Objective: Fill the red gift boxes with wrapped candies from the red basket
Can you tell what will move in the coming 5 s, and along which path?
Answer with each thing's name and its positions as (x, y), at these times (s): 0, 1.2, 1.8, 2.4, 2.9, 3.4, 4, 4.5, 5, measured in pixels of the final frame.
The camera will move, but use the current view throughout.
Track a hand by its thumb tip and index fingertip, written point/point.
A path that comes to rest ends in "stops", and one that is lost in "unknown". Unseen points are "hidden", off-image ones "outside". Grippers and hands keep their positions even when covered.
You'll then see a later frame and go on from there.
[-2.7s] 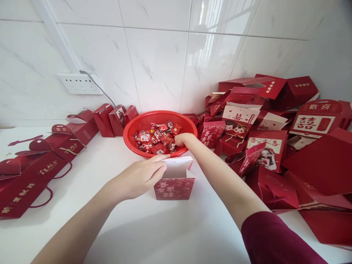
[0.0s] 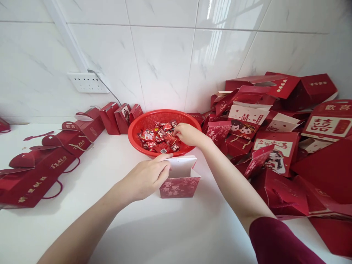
red gift box with pink floral print: (179, 182) (178, 180) (179, 181) (179, 180) (180, 181) (178, 177) (179, 177) (180, 176) (188, 204)
red candy with round white label: hidden hidden (181, 147) (191, 143) hidden hidden hidden hidden hidden
dark red candy packet with white label: hidden hidden hidden hidden hidden hidden hidden (163, 131) (191, 132)
left hand: (169, 167)/(167, 179) (168, 167)/(162, 180) (168, 167)/(159, 180) (169, 166)/(161, 179) (168, 166)/(161, 180) (168, 166)/(161, 177) (169, 166)/(161, 177) (173, 177)/(166, 180) (175, 218)/(182, 185)
right hand: (179, 134)/(173, 138) (167, 155)/(164, 161) (188, 153)/(177, 150) (192, 136)/(183, 132) (172, 123)/(166, 126) (163, 141)/(164, 138) (170, 152)/(160, 140) (166, 131)/(164, 130) (196, 133)/(187, 127)

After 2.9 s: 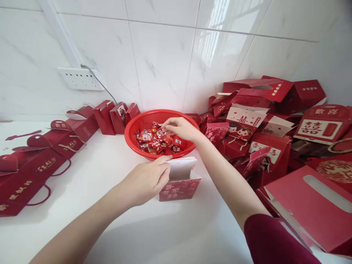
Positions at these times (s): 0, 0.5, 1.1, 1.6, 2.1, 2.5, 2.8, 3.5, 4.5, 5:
red gift box with pink floral print: (179, 183) (177, 179) (179, 179) (180, 178) (188, 206) (189, 200) (175, 184) (174, 179) (173, 181) (174, 185)
dark red candy packet with white label: hidden hidden hidden (161, 131) (192, 133) hidden hidden hidden hidden hidden
small dark red wrapped candy: hidden hidden hidden hidden hidden hidden hidden (174, 134) (172, 141) hidden
left hand: (167, 168)/(160, 183) (167, 168)/(160, 179) (168, 168)/(159, 179) (172, 179)/(165, 182) (174, 222)/(181, 188) (177, 211)/(183, 184) (168, 195)/(168, 181) (173, 188)/(171, 176) (176, 185)/(170, 175) (163, 152)/(162, 149)
right hand: (171, 124)/(164, 126) (160, 142)/(161, 138) (167, 152)/(157, 141) (165, 131)/(162, 130) (198, 134)/(189, 128) (192, 126)/(187, 118) (171, 142)/(169, 142) (174, 137)/(172, 138) (173, 141)/(171, 147) (188, 211)/(177, 177)

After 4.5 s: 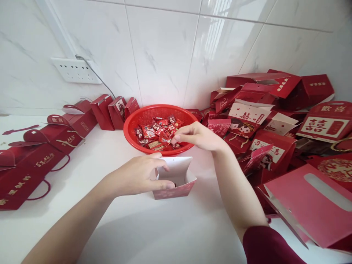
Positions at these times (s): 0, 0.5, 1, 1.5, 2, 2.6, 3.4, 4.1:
red candy packet with gold lettering: hidden hidden hidden hidden (154, 119) (174, 135) (171, 131) hidden
left hand: (176, 184)/(170, 173) (163, 151)/(163, 148) (163, 124)/(156, 126) (156, 126)/(154, 125) (158, 120)/(155, 119) (172, 138)/(171, 137) (168, 134)/(168, 126) (171, 172)/(181, 150)
right hand: (174, 139)/(172, 145) (188, 211)/(178, 176) (200, 187)/(197, 170) (198, 189)/(193, 172) (198, 190)/(194, 172) (199, 192)/(193, 175) (198, 190)/(193, 174) (197, 195)/(193, 175)

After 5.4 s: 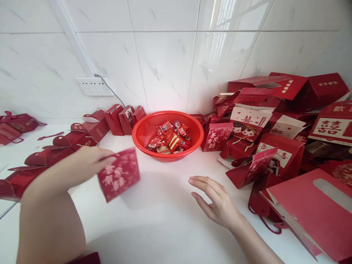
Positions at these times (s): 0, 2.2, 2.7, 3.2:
red gift box with pink floral print: (119, 174) (111, 130) stops
plain red gift box with oval window: (311, 209) (323, 200) (236, 188) (178, 179)
left hand: (116, 158)/(112, 161) (184, 203)/(195, 189) (185, 205)/(195, 190) (160, 170)/(174, 166)
right hand: (196, 194)/(189, 183) (335, 227)/(346, 206) unknown

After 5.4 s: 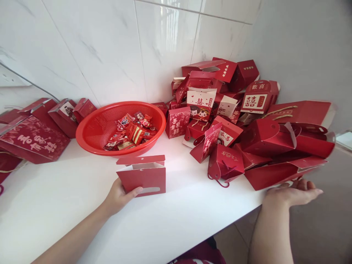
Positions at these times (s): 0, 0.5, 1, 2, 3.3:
plain red gift box with oval window: (143, 178) (142, 180) (143, 184) (145, 192) (143, 199)
left hand: (141, 187)/(141, 175) (126, 184)/(133, 172) (122, 178)/(122, 155) unknown
right hand: (322, 189)/(296, 169) (336, 201)/(315, 181) unknown

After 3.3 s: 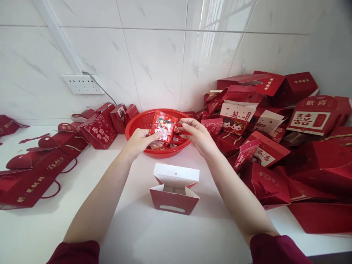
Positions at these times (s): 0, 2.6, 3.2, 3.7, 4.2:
plain red gift box with oval window: (175, 194) (173, 176) (173, 171) stops
large red and white snack packet: (164, 127) (171, 151) (171, 153) (175, 153) (175, 157)
left hand: (164, 133)/(164, 138) (161, 155)/(162, 159) (163, 155)/(169, 152) (164, 154)/(169, 150) (166, 153)/(170, 150)
right hand: (182, 124)/(179, 122) (184, 159)/(188, 157) (180, 154)/(180, 153) (184, 153)/(176, 145) (187, 155)/(175, 151)

